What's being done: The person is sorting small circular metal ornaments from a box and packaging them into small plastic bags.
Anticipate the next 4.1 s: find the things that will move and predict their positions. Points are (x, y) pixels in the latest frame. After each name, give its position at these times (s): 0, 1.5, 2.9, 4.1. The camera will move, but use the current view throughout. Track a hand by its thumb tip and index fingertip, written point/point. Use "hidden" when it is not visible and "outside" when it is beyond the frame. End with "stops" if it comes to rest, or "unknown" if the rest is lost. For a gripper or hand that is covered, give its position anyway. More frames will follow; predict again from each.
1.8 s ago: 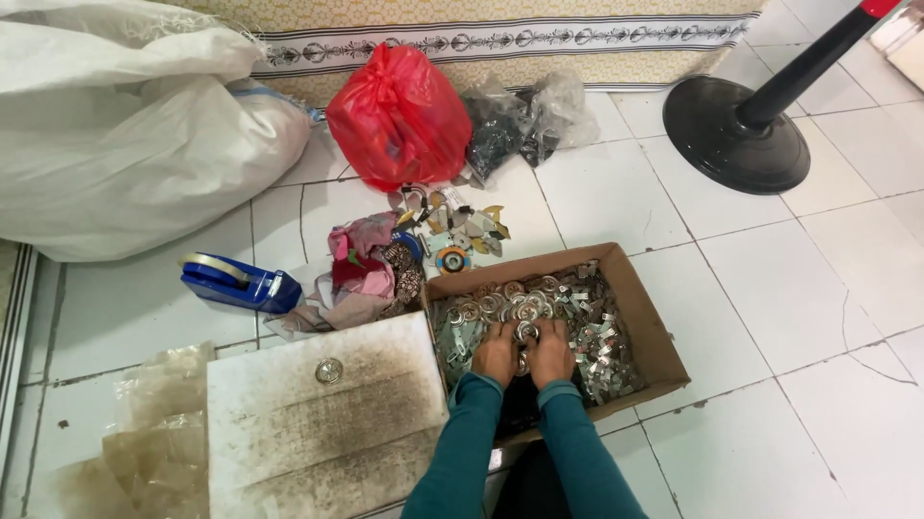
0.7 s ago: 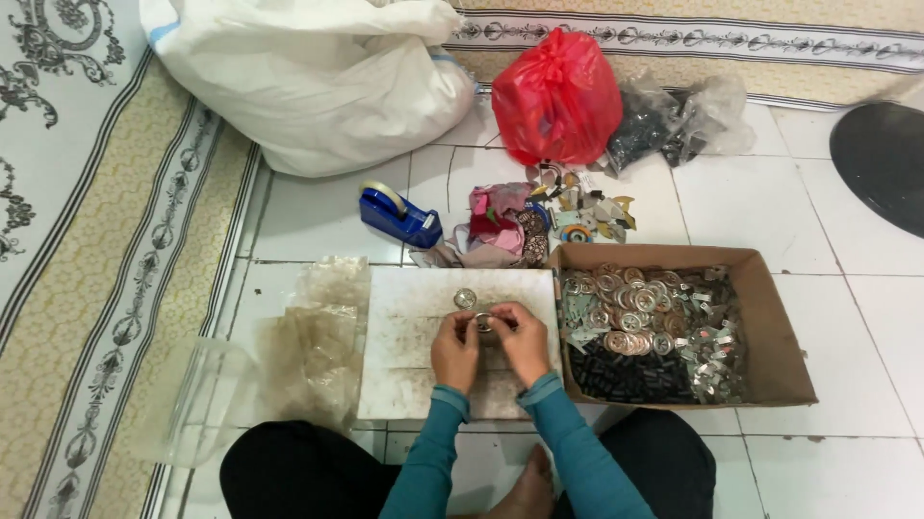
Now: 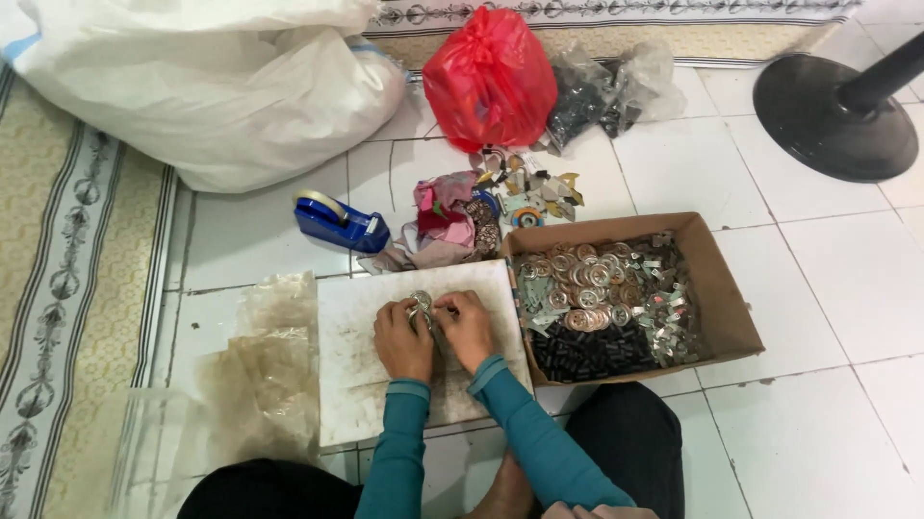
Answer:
round silver ornament: hidden (549, 311) (414, 341) (414, 341)
left hand: (421, 316)/(413, 305) (540, 304)/(539, 299) (552, 313)/(560, 301) (541, 311)/(540, 301)
right hand: (435, 309)/(439, 305) (557, 314)/(559, 306) (569, 298)/(567, 289) (560, 319)/(561, 311)

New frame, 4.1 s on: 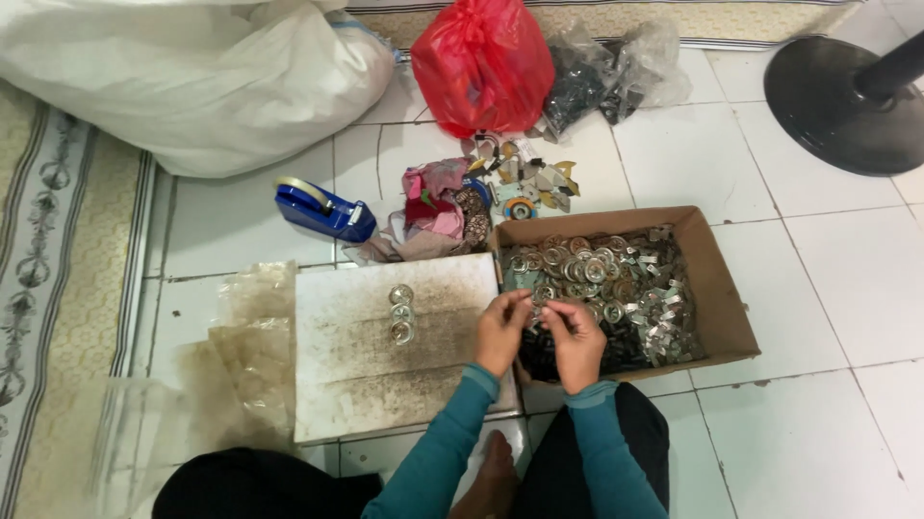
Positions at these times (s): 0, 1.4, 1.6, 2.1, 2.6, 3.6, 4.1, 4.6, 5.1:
round silver ornament: (537, 306) (394, 346) stops
round gold ornament: hidden hidden hidden (576, 308) (566, 301) (392, 358) stops
left hand: (528, 302)/(529, 292) (563, 308)/(568, 300) (548, 325)/(546, 315) (554, 295)/(554, 298) (555, 300)/(549, 277) (383, 359)/(382, 343) (482, 300)/(489, 285) (552, 325)/(553, 315) (558, 320)/(559, 309)
right hand: (548, 311)/(549, 303) (577, 300)/(577, 293) (569, 321)/(569, 305) (574, 301)/(576, 297) (586, 309)/(586, 294) (397, 351)/(400, 345) (495, 305)/(493, 297) (576, 316)/(578, 303) (576, 312)/(579, 305)

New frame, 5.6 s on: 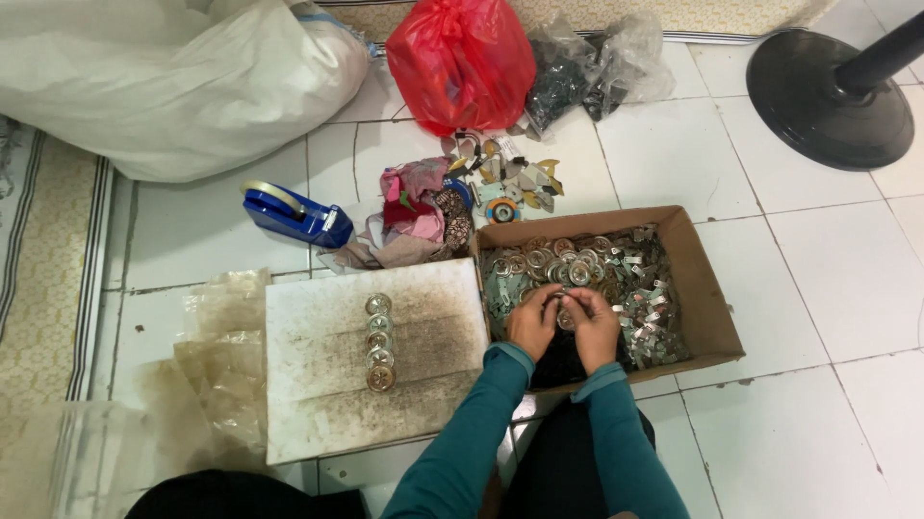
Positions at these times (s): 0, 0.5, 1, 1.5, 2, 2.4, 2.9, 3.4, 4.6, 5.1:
round silver ornament: (562, 294) (413, 303) (394, 297) stops
round silver ornament: hidden hidden hidden hidden hidden (575, 286) (548, 288) (504, 306) (395, 318) (394, 314)
left hand: (553, 300)/(560, 286) (404, 305)/(410, 296) (389, 311)/(399, 304) (406, 304)/(415, 295) (537, 309)/(542, 299) (538, 302)/(545, 292) (537, 288)/(538, 279) (494, 310)/(493, 301) (387, 324)/(380, 319) (387, 327)/(378, 316)
right hand: (564, 300)/(569, 293) (420, 301)/(420, 294) (406, 304)/(400, 306) (469, 283)/(461, 276) (576, 284)/(594, 270) (576, 281)/(580, 276) (560, 289)/(560, 280) (517, 305)/(519, 296) (404, 313)/(404, 301) (397, 330)/(398, 304)

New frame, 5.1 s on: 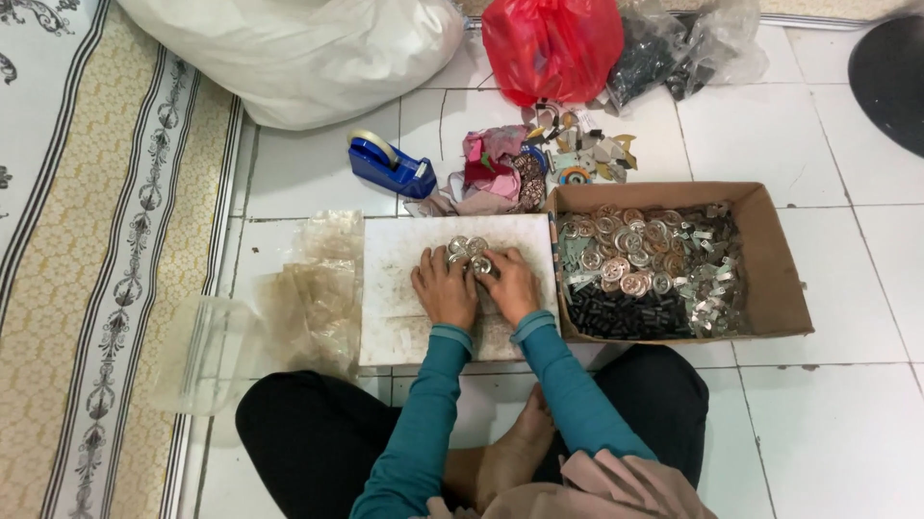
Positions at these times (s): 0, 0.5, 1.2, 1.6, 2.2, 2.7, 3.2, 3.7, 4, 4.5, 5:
round silver ornament: (482, 267) (480, 269) (477, 287) stops
left hand: (471, 273)/(464, 262) (468, 277)/(464, 266) (468, 289)/(463, 280) (531, 255)/(530, 248) (615, 257)/(614, 242) (608, 257)/(614, 243) (613, 252)/(618, 237) (614, 256)/(614, 243) (613, 257)/(609, 246) (602, 252)/(602, 242) (612, 252)/(608, 245)
right hand: (480, 276)/(482, 254) (480, 276)/(479, 255) (481, 282)/(483, 273) (539, 255)/(541, 247) (629, 248)/(637, 234) (624, 257)/(636, 249) (627, 252)/(632, 251) (640, 250)/(638, 246) (620, 258)/(630, 246) (611, 261)/(627, 239) (613, 259)/(629, 237)

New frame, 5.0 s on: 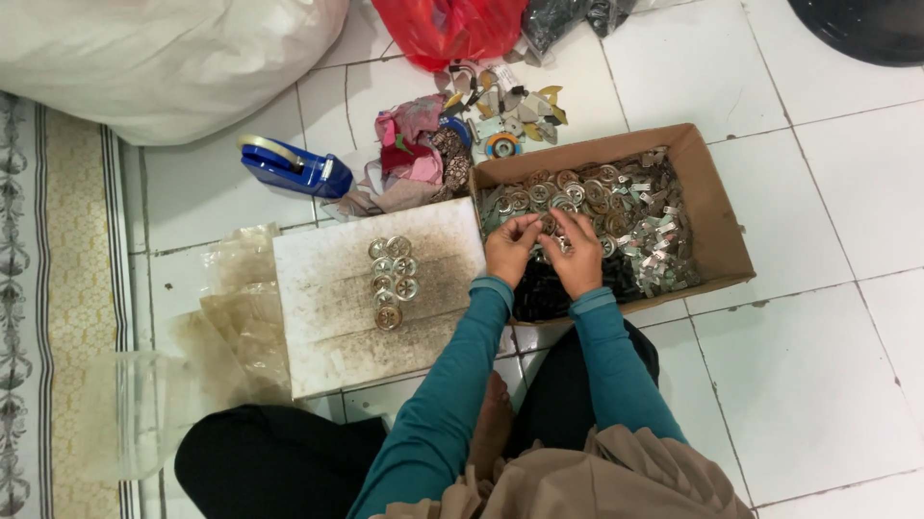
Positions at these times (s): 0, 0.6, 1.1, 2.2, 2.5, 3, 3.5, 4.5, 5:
round silver ornament: (547, 223) (410, 303) stops
round gold ornament: hidden hidden hidden (544, 233) (551, 233) (433, 298) (404, 309) (401, 321) (401, 321)
small clear plastic bag: hidden hidden hidden hidden hidden hidden hidden (252, 342) (231, 402)
left hand: (542, 223)/(539, 215) (402, 313)/(399, 310) (398, 306)/(387, 296) (530, 249)/(532, 231) (540, 230)/(551, 213) (419, 305)/(416, 286) (399, 326)/(396, 312) (254, 349)/(225, 338) (205, 432)/(195, 410)
right hand: (542, 234)/(553, 208) (416, 301)/(409, 293) (407, 299)/(404, 284) (548, 242)/(546, 219) (550, 228)/(552, 219) (445, 298)/(447, 285) (409, 312)/(411, 297) (281, 378)/(272, 373) (231, 378)/(245, 341)

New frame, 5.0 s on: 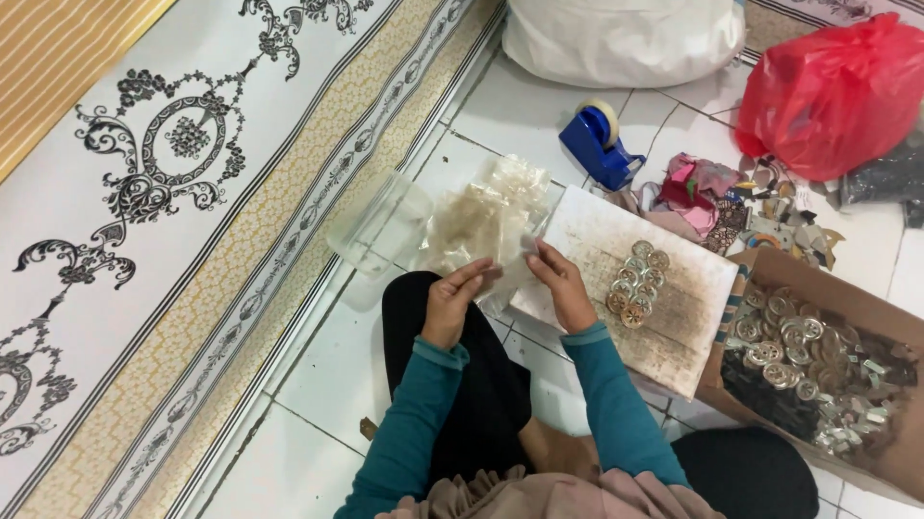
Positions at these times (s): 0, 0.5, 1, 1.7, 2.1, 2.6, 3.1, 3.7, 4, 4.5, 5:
round gold ornament: (616, 301) (616, 301) (616, 301) (616, 301) (616, 301) (616, 301) (616, 301) (616, 301) (637, 314) (619, 328) hidden
round silver ornament: (640, 304) (640, 304) (640, 304) (640, 304) (640, 304) (640, 304) (640, 304) (632, 309) (638, 315) (621, 329) hidden
round gold ornament: (631, 314) (631, 314) (631, 314) (631, 314) (631, 314) (631, 314) (631, 314) (630, 312) (640, 316) (623, 329) (668, 316)
small clear plastic bag: (508, 271) (560, 289) (586, 311) (637, 269) (633, 279) (592, 286) (589, 289) (591, 289) (586, 289) (595, 298) (610, 297)
left hand: (483, 277)/(488, 257) (523, 304)/(527, 274) (570, 307)/(553, 261) (621, 254)/(626, 224) (597, 296)/(620, 308) (605, 331)/(599, 312) (580, 315)/(583, 312) (586, 320)/(587, 316) (587, 317)/(588, 314) (599, 322)/(601, 316) (597, 287)/(604, 281)
right hand: (529, 255)/(534, 238) (574, 306)/(579, 308) (595, 330)/(608, 313) (670, 274)/(674, 268) (655, 304)/(655, 300) (621, 325)/(618, 323) (645, 334)/(639, 328) (622, 317)/(644, 309) (642, 319)/(650, 316) (622, 327)/(640, 303) (668, 313)/(676, 292)

